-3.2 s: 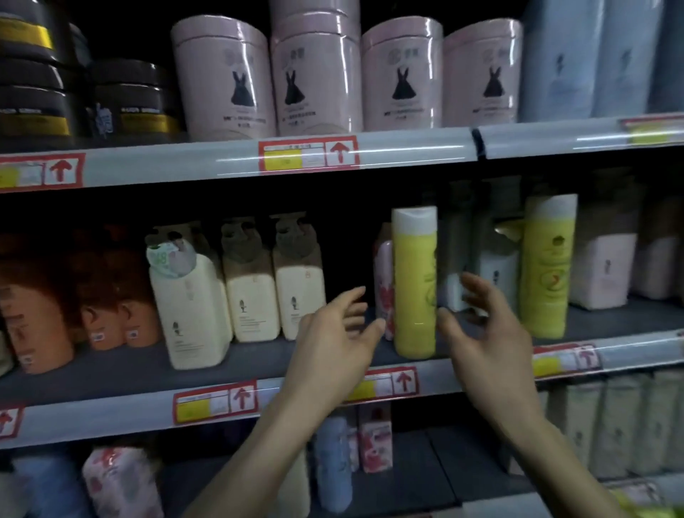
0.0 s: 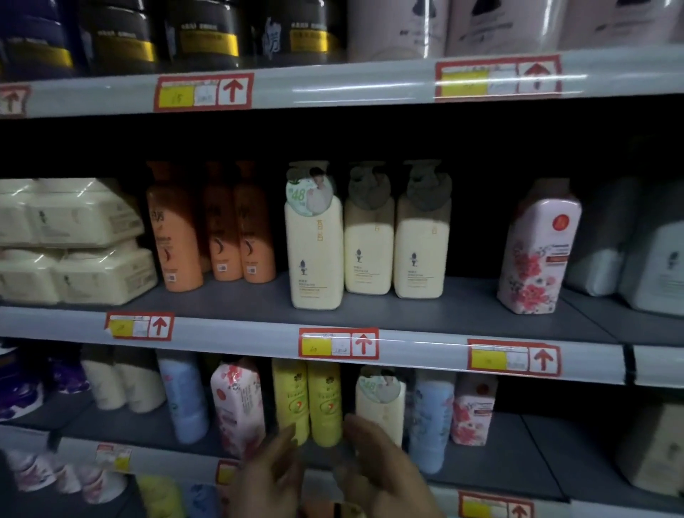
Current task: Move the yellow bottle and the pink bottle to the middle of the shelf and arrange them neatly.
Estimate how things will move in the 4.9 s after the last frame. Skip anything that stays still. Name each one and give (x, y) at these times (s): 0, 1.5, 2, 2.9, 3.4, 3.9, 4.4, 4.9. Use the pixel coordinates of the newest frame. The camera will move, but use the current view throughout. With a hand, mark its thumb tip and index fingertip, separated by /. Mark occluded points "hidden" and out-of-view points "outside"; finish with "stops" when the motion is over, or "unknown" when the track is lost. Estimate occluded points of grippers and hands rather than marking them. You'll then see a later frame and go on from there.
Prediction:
pink floral bottle: (540, 251) (541, 479) (519, 428) (504, 426) stops
cream pump bottle: (379, 411) (379, 411) (379, 411) (383, 414) (378, 423) (372, 298) (379, 245) (375, 246)
left hand: (304, 460)/(314, 420) (529, 502)/(514, 440) (504, 447)/(498, 402) (372, 419)/(347, 380) (366, 458)/(354, 414) (369, 354)/(339, 304) (367, 256)/(349, 216) (327, 256)/(326, 249)
right hand: (333, 481)/(327, 422) (530, 505)/(549, 447) (530, 467)/(524, 440) (381, 464)/(401, 398) (383, 473)/(394, 422) (398, 369)/(404, 312) (402, 281)/(413, 235) (401, 295)/(395, 278)

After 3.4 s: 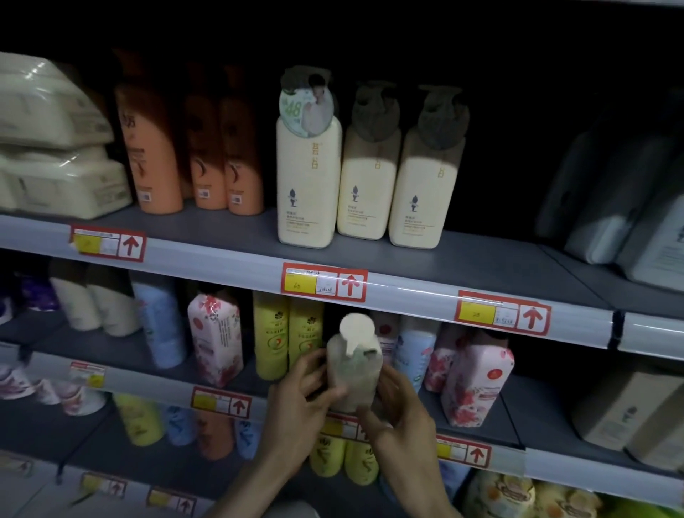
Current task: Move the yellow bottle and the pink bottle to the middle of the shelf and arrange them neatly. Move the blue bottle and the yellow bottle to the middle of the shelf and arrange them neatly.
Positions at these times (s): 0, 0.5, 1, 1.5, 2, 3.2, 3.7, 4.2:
cream pump bottle: (354, 365) (364, 230) (378, 178) (374, 181) (369, 183) (368, 179) stops
left hand: (339, 396)/(331, 355) (355, 288)/(328, 230) (364, 187)/(349, 139) (319, 184)/(318, 176) (315, 215)/(311, 176) (315, 225)/(314, 198) (201, 211)/(203, 188) (225, 449)/(241, 431)
right hand: (354, 410)/(370, 365) (385, 308)/(400, 246) (399, 219)/(419, 169) (396, 236)/(391, 220) (358, 221)/(395, 236) (361, 223)/(396, 245) (406, 242)/(399, 246) (394, 423)/(385, 431)

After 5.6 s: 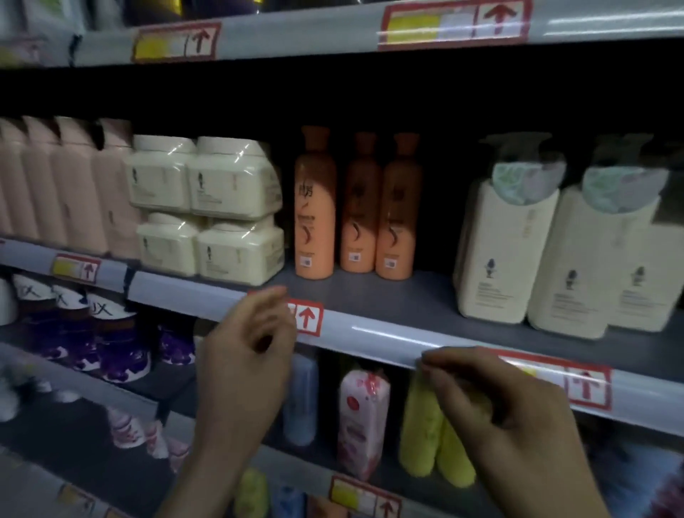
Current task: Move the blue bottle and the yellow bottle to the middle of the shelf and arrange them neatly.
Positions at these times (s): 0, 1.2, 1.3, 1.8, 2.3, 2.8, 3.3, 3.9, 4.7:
pink floral bottle: (362, 421) (362, 421) (362, 421) (362, 421) (359, 413) (374, 424) (392, 416) stops
light blue bottle: (300, 398) (300, 398) (300, 398) (300, 398) (300, 398) (300, 398) (300, 398) (300, 377) (243, 365)
light blue bottle: (626, 483) (626, 483) (626, 483) (626, 483) (626, 483) (613, 473) (561, 472) (380, 437) (352, 380)
left hand: (289, 316)/(288, 290) (332, 249)/(301, 241) (331, 249)/(300, 242) (295, 311)/(300, 303) (381, 444)/(352, 408) (397, 454)/(369, 427) (416, 446)/(385, 421) (315, 415)/(288, 375) (252, 400)/(237, 372)
right hand: (430, 383)/(421, 376) (359, 290)/(372, 296) (362, 291)/(376, 302) (449, 379)/(430, 379) outside/(625, 512) (606, 497)/(641, 480) outside (330, 494)/(347, 452) (307, 411)/(328, 374)

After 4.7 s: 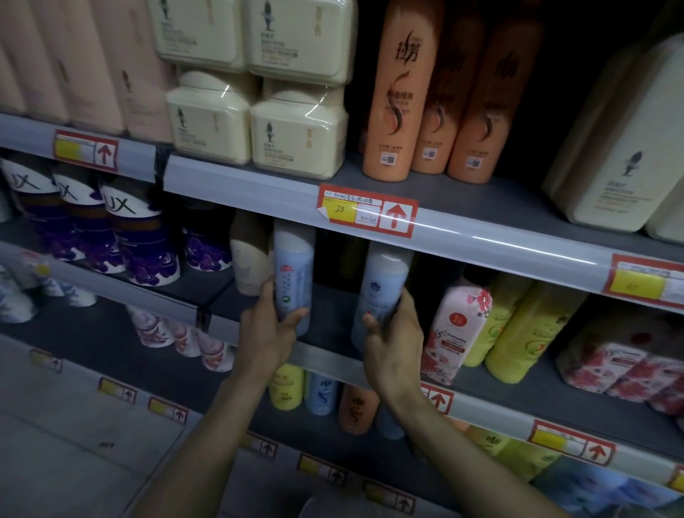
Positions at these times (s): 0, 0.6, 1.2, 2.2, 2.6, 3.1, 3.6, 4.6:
yellow bottle with white cap: (495, 318) (495, 318) (495, 318) (495, 318) (495, 318) (495, 318) (511, 323) (467, 329)
yellow bottle with white cap: (532, 331) (532, 331) (532, 331) (532, 331) (532, 331) (532, 331) (542, 335) (515, 339)
pink floral bottle: (455, 331) (455, 331) (458, 321) (626, 373) (661, 382) stops
light blue bottle: (293, 273) (362, 287) (385, 290) (418, 300) (425, 301) stops
light blue bottle: (381, 294) (403, 309) stops
left hand: (305, 308)/(286, 280) (375, 316)/(354, 275) (408, 325)/(385, 280) (445, 332)/(421, 294) (452, 332)/(426, 294) (493, 361)/(499, 341) (506, 374)/(513, 362) (469, 369)/(456, 346)
right hand: (368, 319)/(389, 284) (404, 378)/(405, 346) (425, 336)/(482, 319) (591, 395)/(625, 388) (620, 391)/(667, 391) (540, 374)/(577, 339) (510, 360)/(514, 345) (484, 375)/(508, 349)

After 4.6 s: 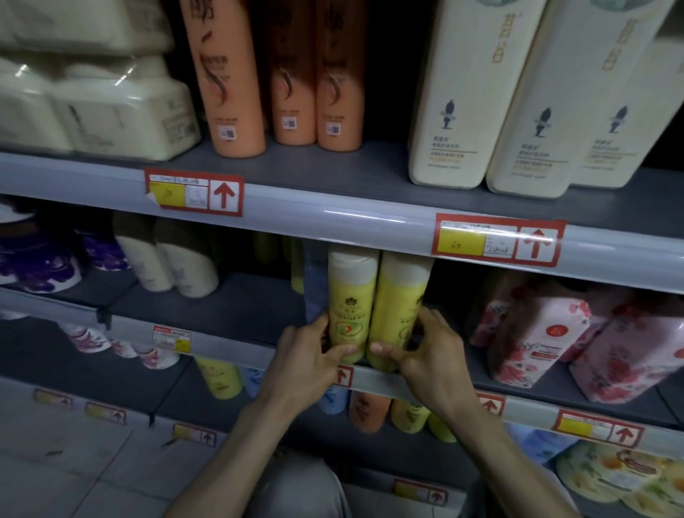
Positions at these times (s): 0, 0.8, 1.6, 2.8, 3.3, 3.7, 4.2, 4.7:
yellow bottle with white cap: (351, 302) (220, 270) (213, 269) (213, 269) (213, 269) (213, 269) (215, 273) (227, 261)
yellow bottle with white cap: (398, 308) (260, 277) (253, 277) (253, 277) (253, 277) (253, 277) (255, 279) (265, 261)
light blue bottle: (315, 280) (315, 280) (318, 278) (356, 267) stops
light blue bottle: (343, 286) (343, 286) (368, 280) (399, 277) (398, 274) (392, 276) stops
left hand: (355, 342)/(347, 321) (229, 313)/(230, 291) (310, 308)/(292, 266) (367, 297)/(342, 291) (361, 300)/(342, 292) (357, 301)/(338, 283) (235, 321)/(219, 291) (239, 296)/(231, 283)
right hand: (370, 347)/(394, 317) (238, 309)/(276, 296) (341, 311)/(366, 294) (393, 299)/(409, 305) (394, 297)/(409, 294) (396, 293)/(412, 295) (251, 328)/(275, 299) (252, 296)/(292, 290)

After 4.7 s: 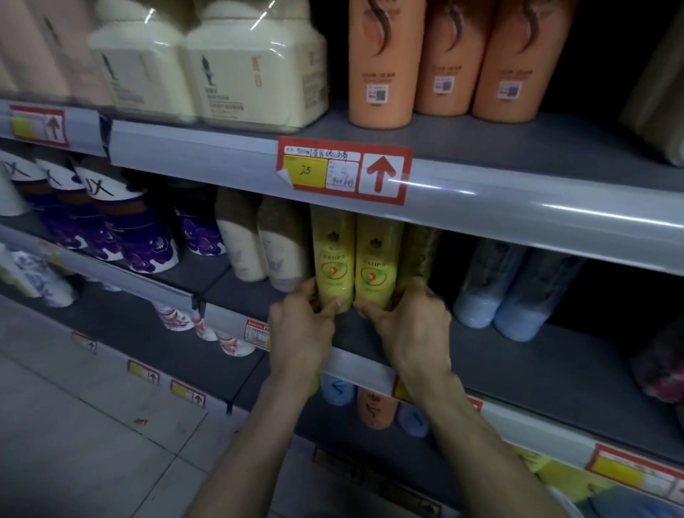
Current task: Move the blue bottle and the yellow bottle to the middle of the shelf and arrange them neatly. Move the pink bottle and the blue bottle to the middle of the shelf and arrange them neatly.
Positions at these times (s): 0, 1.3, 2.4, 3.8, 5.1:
yellow bottle with white cap: (333, 256) (349, 241) (401, 264) stops
yellow bottle with white cap: (376, 260) (385, 251) (441, 274) stops
left hand: (341, 297)/(332, 282) (350, 273)/(343, 270) (671, 422)/(640, 372) outside outside
right hand: (356, 299)/(399, 295) (383, 286)/(394, 300) outside outside outside

